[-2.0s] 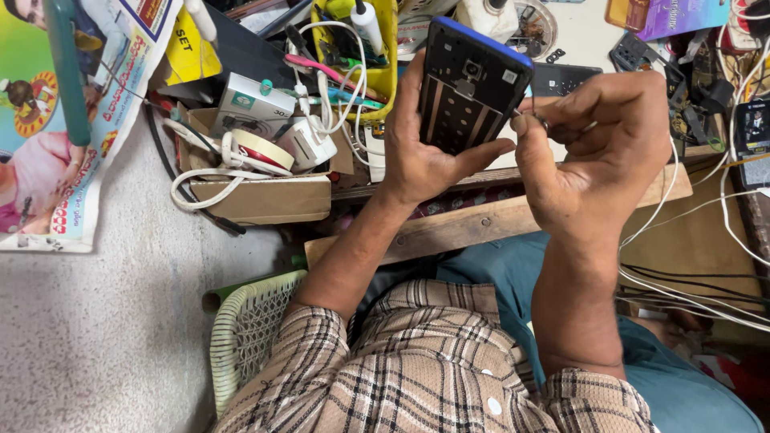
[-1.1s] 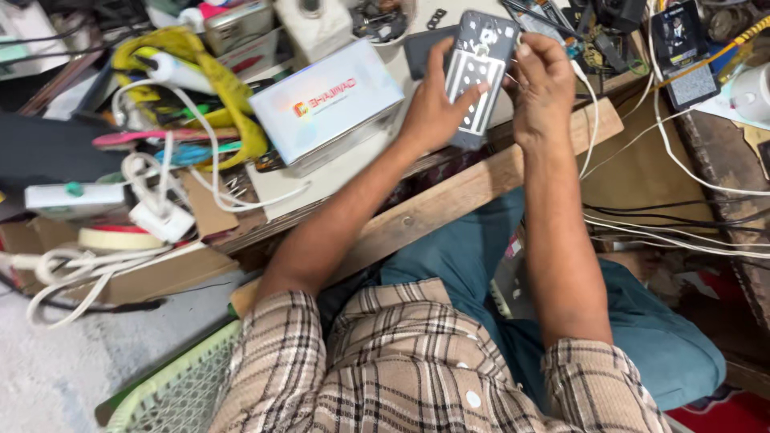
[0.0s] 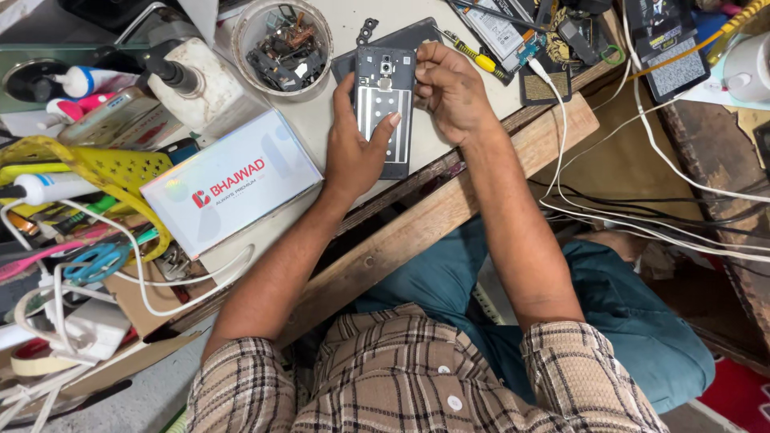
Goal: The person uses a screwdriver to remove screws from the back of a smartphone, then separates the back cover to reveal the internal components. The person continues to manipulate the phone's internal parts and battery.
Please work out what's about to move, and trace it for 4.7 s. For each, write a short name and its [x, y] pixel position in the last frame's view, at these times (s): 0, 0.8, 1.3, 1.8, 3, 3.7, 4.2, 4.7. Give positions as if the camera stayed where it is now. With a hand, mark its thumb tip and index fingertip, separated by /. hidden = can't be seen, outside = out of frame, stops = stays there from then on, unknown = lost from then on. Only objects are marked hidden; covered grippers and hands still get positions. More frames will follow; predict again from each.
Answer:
smartphone body with screen and battery: [383, 111] [379, 108] [380, 112] [414, 127] [411, 91] [419, 102] [416, 98] [397, 91]
blue-edged phone back frame: [383, 111] [379, 108] [380, 112] [414, 127] hidden hidden hidden hidden
small SIM card tray: hidden [412, 72] [418, 65] [436, 46] hidden hidden hidden hidden
left hand: [392, 118]/[352, 76] [384, 115]/[332, 64] [385, 118]/[332, 65] [399, 125]/[387, 74] [443, 99]/[410, 41] [447, 104]/[415, 57] [451, 108]/[409, 46] [437, 114]/[388, 57]
right hand: [417, 73]/[417, 64] [410, 67]/[408, 59] [428, 57]/[424, 56] [449, 94]/[434, 71] [444, 132]/[438, 121] [445, 135]/[442, 126] [449, 139]/[443, 133] [436, 148]/[430, 142]

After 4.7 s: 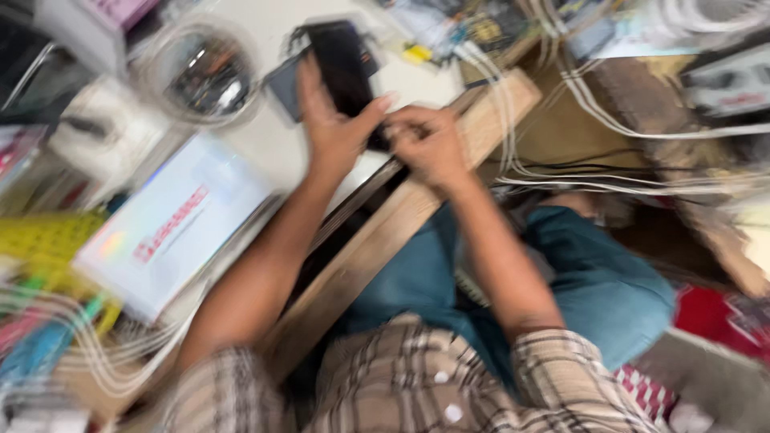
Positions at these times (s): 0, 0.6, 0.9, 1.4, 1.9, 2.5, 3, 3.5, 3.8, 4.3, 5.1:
smartphone body with screen and battery: [344, 75] [357, 92] [354, 98] [340, 95] [352, 108] [358, 113] [361, 107] [374, 117] [379, 124] [383, 138] [381, 129]
left hand: [390, 95]/[328, 39] [395, 117]/[344, 56] [393, 120]/[344, 58] [363, 115]/[335, 66] [385, 135]/[343, 67] [389, 145]/[351, 76] [392, 150]/[361, 75] [396, 158]/[371, 76] [399, 166]/[379, 87] [395, 167]/[379, 91] [385, 152]/[381, 90]
right hand: [396, 129]/[388, 124] [399, 145]/[395, 134] [397, 145]/[395, 132] [382, 137]/[381, 118] [385, 123]/[380, 88] [388, 121]/[383, 76] [395, 111]/[391, 77] [407, 111]/[391, 80] [419, 129]/[400, 95] [437, 149]/[416, 120] [437, 149]/[421, 126]

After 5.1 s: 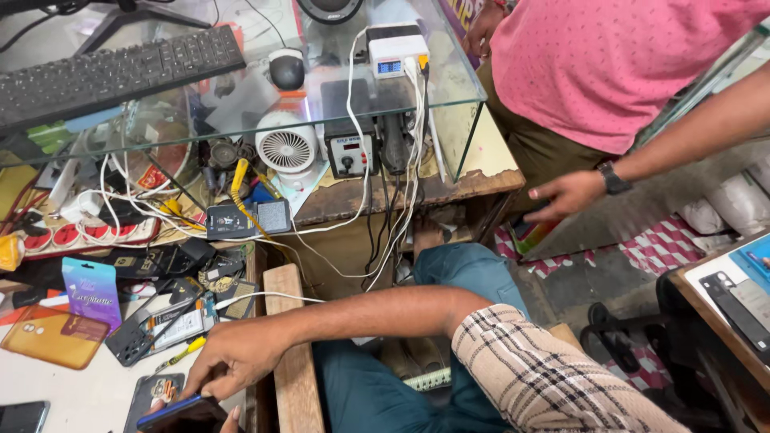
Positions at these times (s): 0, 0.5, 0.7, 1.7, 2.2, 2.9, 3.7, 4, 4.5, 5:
smartphone body with screen and battery: [186, 419] [171, 429] [170, 404] [171, 401] [156, 370] [115, 430] [115, 428] [109, 429] [136, 403] [142, 388]
left hand: [232, 407]/[173, 389] [239, 403]/[170, 395] [218, 397]/[143, 392] [193, 404]/[130, 393] [175, 386]/[52, 431] [135, 405]/outside [134, 401]/outside [142, 396]/outside [182, 379]/outside [166, 382]/[67, 423]
right hand: [212, 392]/[187, 397] [210, 398]/[187, 400] [205, 374]/[189, 371] [198, 372]/[170, 372] [197, 349]/[190, 337] [183, 405]/[158, 395] [177, 400]/[160, 391] [188, 395]/[168, 389] [212, 384]/[200, 381] [209, 381]/[194, 382]

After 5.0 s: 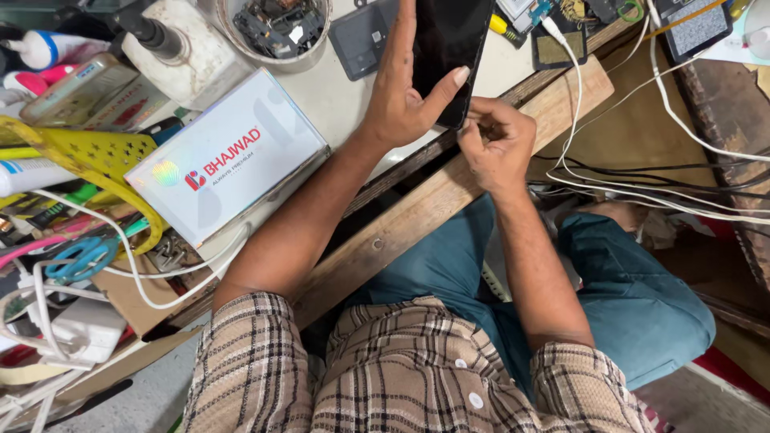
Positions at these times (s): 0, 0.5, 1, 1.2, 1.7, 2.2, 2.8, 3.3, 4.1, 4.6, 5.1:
smartphone body with screen and battery: [450, 54] [452, 51] [454, 65] [452, 69] [460, 65] [465, 60] [470, 54] [465, 62] [474, 57] [475, 65] [426, 36]
left hand: [462, 77]/outside [461, 93]/outside [468, 115]/[414, 5] [468, 120]/[413, 9] [466, 127]/[420, 6] [461, 124]/outside [465, 125]/outside [456, 129]/[429, 1] [448, 125]/[446, 5] [439, 129]/[462, 16] [441, 95]/outside
right hand: [467, 121]/[462, 105] [473, 94]/[473, 77] [484, 80]/[485, 49] [485, 74]/[487, 43] [485, 75]/[491, 59] [492, 69]/[503, 27] [509, 41]/[511, 18] [514, 35]/[510, 23] [534, 41]/[520, 30] [529, 59]/[510, 39] [492, 30]/[485, 12]

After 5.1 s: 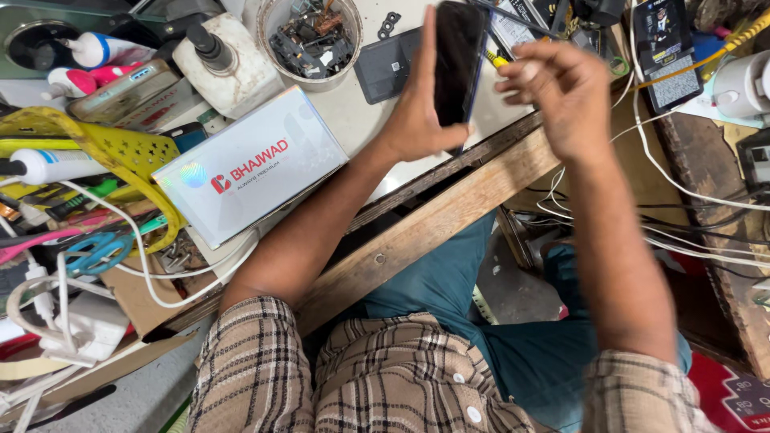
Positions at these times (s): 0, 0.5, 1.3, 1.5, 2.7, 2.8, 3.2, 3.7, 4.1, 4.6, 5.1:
smartphone body with screen and battery: [458, 72] [432, 61] [440, 70] [439, 74] [444, 75] [439, 75] [421, 79] [413, 81] [416, 81] [427, 79] [428, 82]
blue-edged phone back frame: hidden [446, 61] [451, 69] [449, 73] [463, 73] [456, 74] [434, 78] [423, 77] [427, 76] [464, 73] [496, 69]
left hand: [465, 125]/[425, 15] [453, 102]/[395, 16] [457, 117]/[409, 17] [457, 119]/[410, 20] [463, 106]/[408, 16] [456, 107]/[410, 17] [426, 98]/[432, 30] [386, 56]/[437, 31] [388, 61]/[436, 31] [391, 58]/[447, 45] [397, 66]/[451, 54]
right hand: [519, 71]/[512, 55] [466, 135]/[463, 104] [464, 136]/[469, 110] [462, 139]/[469, 112] [462, 132]/[479, 90] [459, 129]/[474, 90] [453, 131]/[456, 97] [449, 139]/[449, 102] [425, 141]/[455, 97] [483, 126]/[474, 96] [544, 105]/[495, 94]

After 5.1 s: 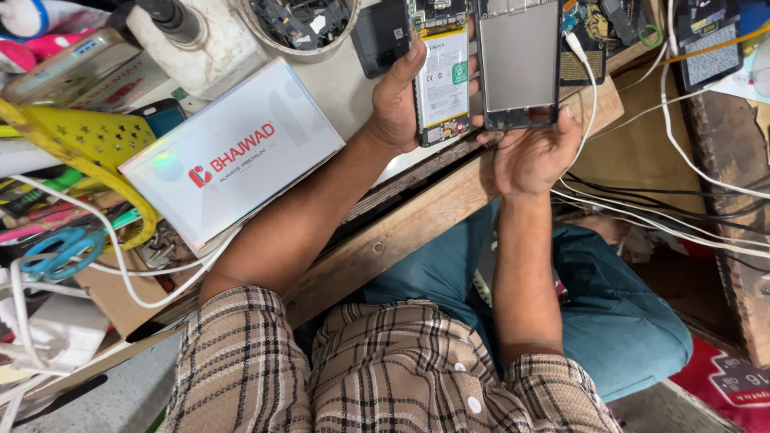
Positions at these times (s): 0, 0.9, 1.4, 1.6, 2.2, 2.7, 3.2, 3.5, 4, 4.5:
smartphone body with screen and battery: [443, 67] [436, 76] [436, 82] [437, 84] [434, 74] [425, 61] [436, 67] [459, 77] [479, 83] [463, 66]
blue-edged phone back frame: [520, 58] [494, 87] [483, 95] [485, 97] [484, 94] [467, 95] [533, 46] [504, 40] [436, 28] [483, 22]
left hand: [410, 47]/[471, 36] [439, 60]/[470, 42] [461, 65]/[469, 37] [464, 68]/[468, 39] [465, 56]/[467, 27] [431, 39]/[472, 27] [429, 81]/[468, 37] [471, 126]/[482, 48] [467, 122]/[520, 56] [514, 112]/[484, 46]
right hand: [567, 105]/[514, 87] [544, 118]/[506, 122] [535, 122]/[498, 125] [535, 122]/[499, 125] [540, 121]/[503, 136] [505, 139]/[501, 123] [542, 90]/[553, 75] [517, 78]/[533, 56] [474, 110]/[494, 80] [485, 157]/[512, 116]

